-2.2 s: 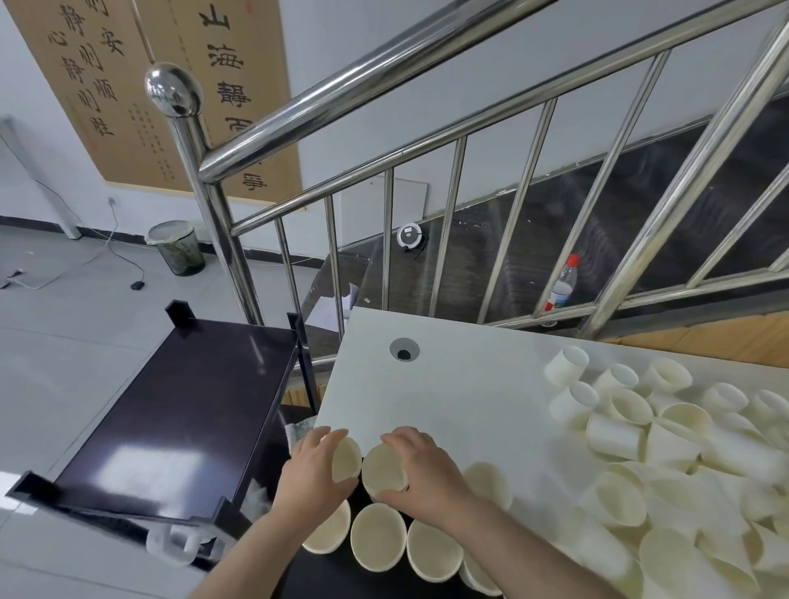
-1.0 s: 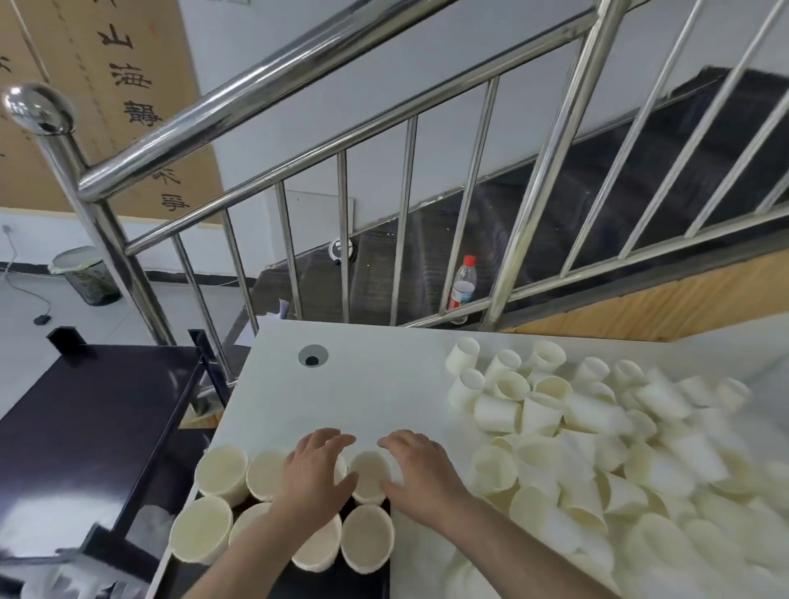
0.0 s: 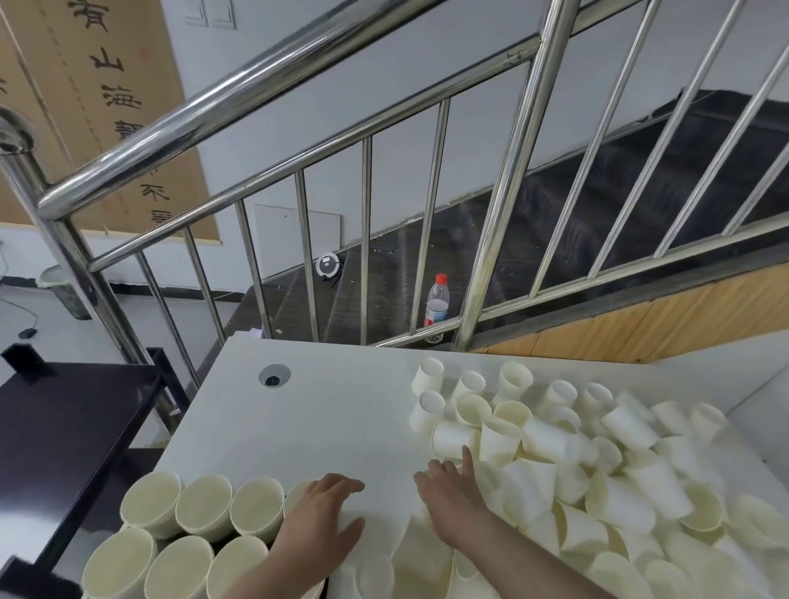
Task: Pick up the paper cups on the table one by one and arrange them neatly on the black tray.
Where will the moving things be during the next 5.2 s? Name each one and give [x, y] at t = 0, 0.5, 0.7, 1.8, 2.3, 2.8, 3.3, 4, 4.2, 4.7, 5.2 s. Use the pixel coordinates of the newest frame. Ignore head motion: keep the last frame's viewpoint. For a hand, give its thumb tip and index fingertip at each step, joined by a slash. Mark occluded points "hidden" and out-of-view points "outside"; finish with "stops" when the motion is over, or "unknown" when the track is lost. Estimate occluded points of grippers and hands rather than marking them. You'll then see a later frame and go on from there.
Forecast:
white paper cup: [440, 477] [415, 484] [386, 483] [374, 484] [378, 484] [373, 477] [310, 476] [227, 538] [234, 551] [247, 570] [236, 561]
white paper cup: hidden [454, 471] [454, 471] [415, 481] [413, 460] [416, 464] [379, 477] [288, 556] [284, 567] [292, 577] [305, 585]
left hand: [358, 517]/[367, 476] [357, 501]/[367, 470] [349, 500]/[361, 469] [378, 500]/[384, 457] [378, 499]/[388, 454] [379, 491]/[382, 446] [327, 489]/[318, 441] [247, 553]/[237, 486] [252, 574]/[242, 500] [256, 586]/[258, 516] [278, 551]/[272, 499]
right hand: [449, 503]/[426, 472] [431, 498]/[412, 464] [390, 498]/[382, 454] [414, 505]/[410, 462] [407, 494]/[409, 437] [403, 484]/[409, 435] [363, 495]/[365, 434] [280, 586]/[265, 509] outside/[259, 527] outside/[281, 546] [301, 571]/[294, 512]

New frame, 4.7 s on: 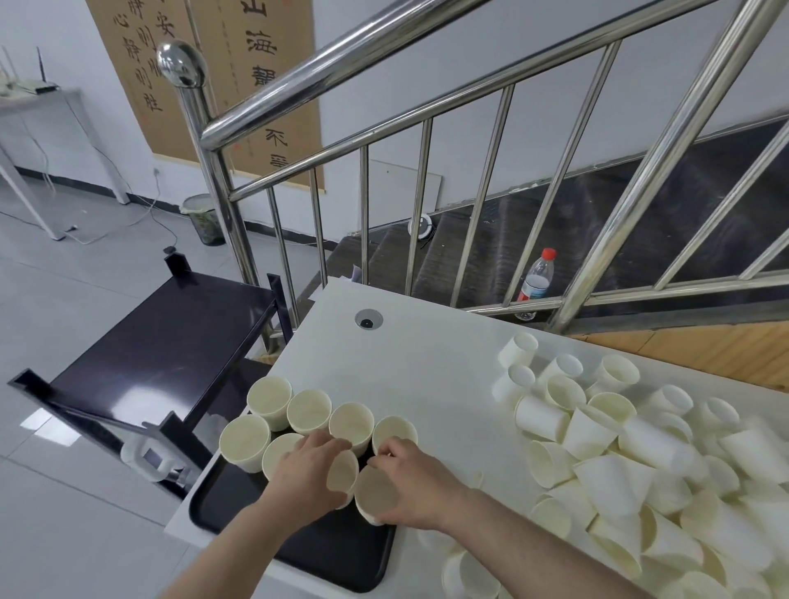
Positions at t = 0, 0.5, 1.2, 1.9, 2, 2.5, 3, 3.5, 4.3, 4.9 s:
white paper cup: hidden hidden [480, 507] [461, 432] [460, 428] [444, 426] [444, 440] [444, 443] [441, 428] [442, 420]
white paper cup: [435, 540] [435, 540] [435, 540] [435, 540] [435, 540] [435, 540] [435, 540] [429, 517] [468, 459] [475, 465]
left hand: [348, 488]/[354, 433] [369, 466]/[367, 422] [455, 464]/[461, 437] [466, 446]/[479, 393] [461, 441]/[472, 387] [441, 435]/[448, 393] [439, 450]/[453, 404] [441, 446]/[453, 411] [464, 482]/[461, 423] [471, 477]/[483, 422]
right hand: [374, 510]/[370, 463] [387, 488]/[385, 438] [489, 501]/[476, 481] [469, 443]/[470, 435] [469, 445]/[468, 425] [436, 511]/[440, 469] [438, 494]/[446, 465] [427, 529]/[433, 476] [495, 442]/[482, 436] [504, 460]/[489, 443]

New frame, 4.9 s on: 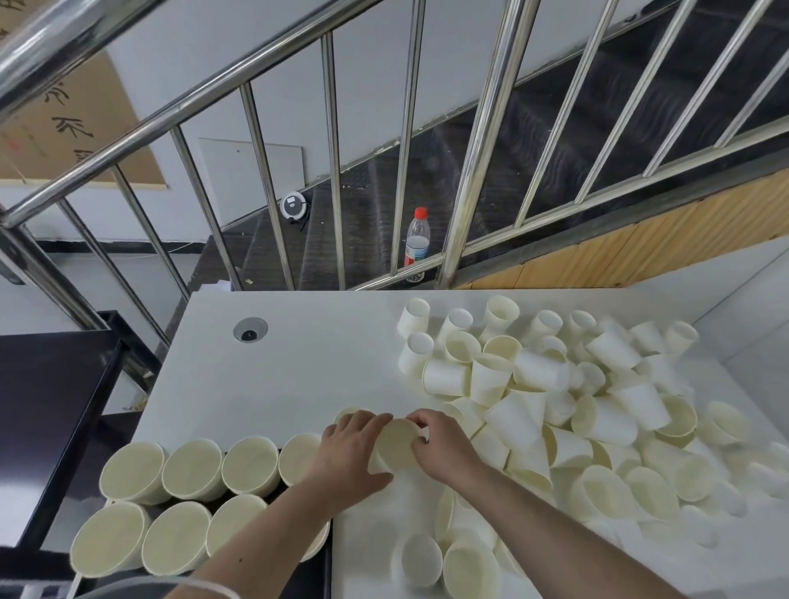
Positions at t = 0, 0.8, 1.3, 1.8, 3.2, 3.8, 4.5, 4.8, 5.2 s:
white paper cup: [350, 421] [374, 425] [365, 448] [196, 515] outside outside stops
white paper cup: [398, 446] [405, 438] [410, 432] [276, 488] outside [166, 597] stops
white paper cup: hidden hidden hidden hidden hidden hidden [484, 528] [479, 487] [465, 466]
left hand: [392, 469]/[391, 408] [377, 439]/[375, 390] [380, 470]/[365, 414] [223, 535]/[185, 475] outside/[103, 583] outside/[188, 553] [428, 561]/[420, 518] [439, 509]/[433, 470] [438, 477]/[430, 444]
right hand: [420, 437]/[403, 425] [400, 456]/[396, 408] [403, 454]/[394, 396] [264, 525]/[246, 448] outside/[142, 558] outside/[201, 541] [470, 542]/[460, 481] [475, 511]/[469, 447] [460, 484]/[455, 423]

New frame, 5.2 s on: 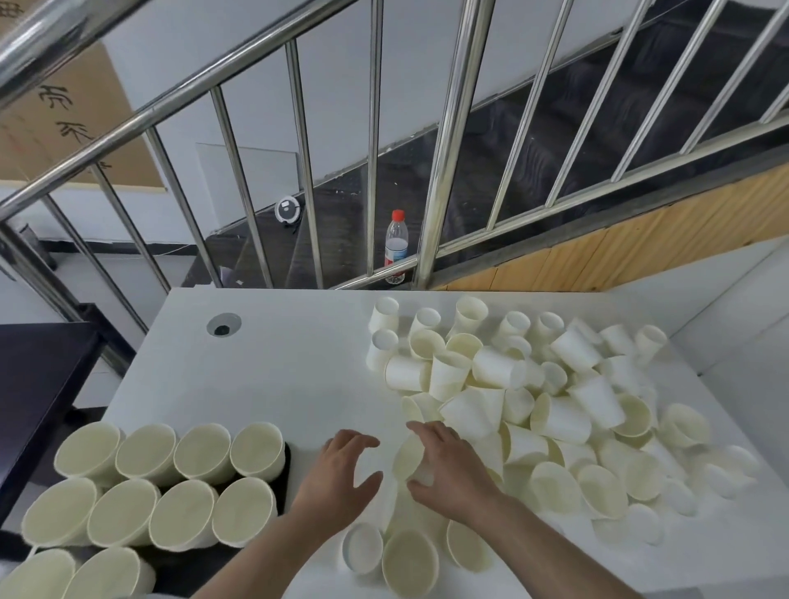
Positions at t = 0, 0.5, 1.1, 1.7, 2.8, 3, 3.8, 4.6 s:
white paper cup: [412, 458] [386, 437] [366, 431] [372, 443] outside outside [168, 594] [176, 582]
white paper cup: [465, 416] [465, 416] [458, 412] [450, 409] [273, 558] [257, 569] [234, 581] [236, 572]
left hand: [383, 467]/[379, 435] [395, 448]/[374, 400] [379, 443]/[363, 394] [384, 458]/[368, 404] outside/[192, 539] outside/[186, 538] outside/[183, 539] [217, 576]/[208, 544]
right hand: [405, 475]/[406, 416] [387, 458]/[394, 391] [443, 423]/[468, 376] [445, 434]/[466, 371] [259, 596]/[278, 512] outside/[265, 523] outside/[246, 506] [244, 559]/[284, 490]

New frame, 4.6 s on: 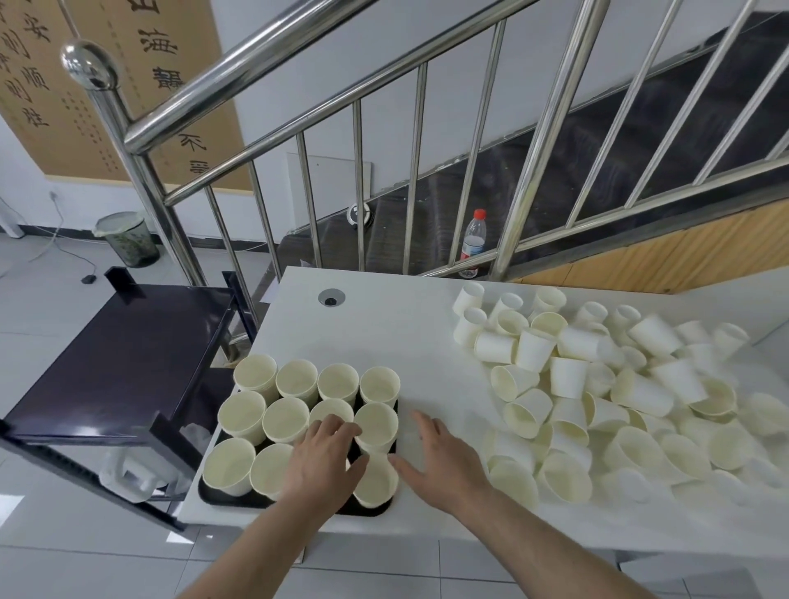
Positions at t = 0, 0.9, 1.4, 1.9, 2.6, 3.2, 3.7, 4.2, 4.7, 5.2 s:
white paper cup: [582, 345] [582, 345] [582, 343] [590, 332] [508, 341] [499, 355] [508, 376] [382, 387] [248, 419] [219, 443]
white paper cup: [534, 351] [534, 351] [534, 351] [534, 351] [537, 347] [540, 340] [548, 360] [430, 374] [305, 417] [258, 450]
left hand: [367, 465]/[357, 442] [528, 397]/[518, 373] [518, 354]/[510, 333] [537, 354]/[522, 328] [522, 350]/[501, 310] [508, 363]/[491, 322] [535, 387]/[500, 344] [398, 402]/[384, 354] [262, 435]/[247, 382] [232, 458]/[220, 407]
right hand: [392, 450]/[414, 410] [585, 375]/[603, 343] [577, 354]/[600, 324] [603, 327]/[609, 313] [549, 344]/[550, 323] [542, 349]/[550, 351] [546, 379]/[551, 334] [422, 394]/[424, 339] [296, 440]/[294, 380] [257, 472]/[247, 415]

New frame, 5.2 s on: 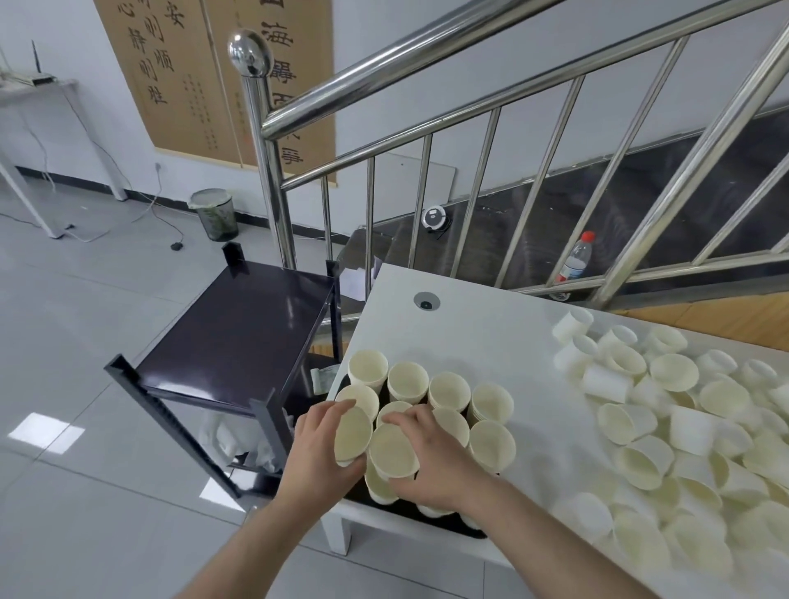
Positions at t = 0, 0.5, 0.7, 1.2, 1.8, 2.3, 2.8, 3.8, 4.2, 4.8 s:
white paper cup: [351, 435] [346, 451] [348, 455] [348, 456] [347, 453] [347, 453] hidden hidden hidden hidden
white paper cup: [393, 451] [385, 465] [388, 471] [389, 468] [418, 475] [447, 481] hidden hidden hidden hidden
white paper cup: [673, 373] [673, 373] [673, 373] [673, 373] [673, 373] [673, 373] [673, 373] [673, 369] [624, 383] [558, 391]
left hand: [366, 453]/[355, 399] [358, 468]/[349, 409] [358, 473]/[349, 416] [359, 468]/[350, 420] [456, 447]/[454, 416] [653, 470]/[651, 439] [680, 433]/[673, 399] [647, 394]/[631, 354] [640, 401]/[622, 354] [567, 399]/[552, 359]
right hand: [389, 472]/[380, 412] [381, 486]/[374, 423] [384, 494]/[377, 430] [385, 487]/[381, 431] [473, 459]/[475, 413] [698, 481]/[701, 437] [738, 451]/[739, 414] [700, 360]/[693, 352] [666, 374]/[646, 365] [609, 389]/[610, 372]

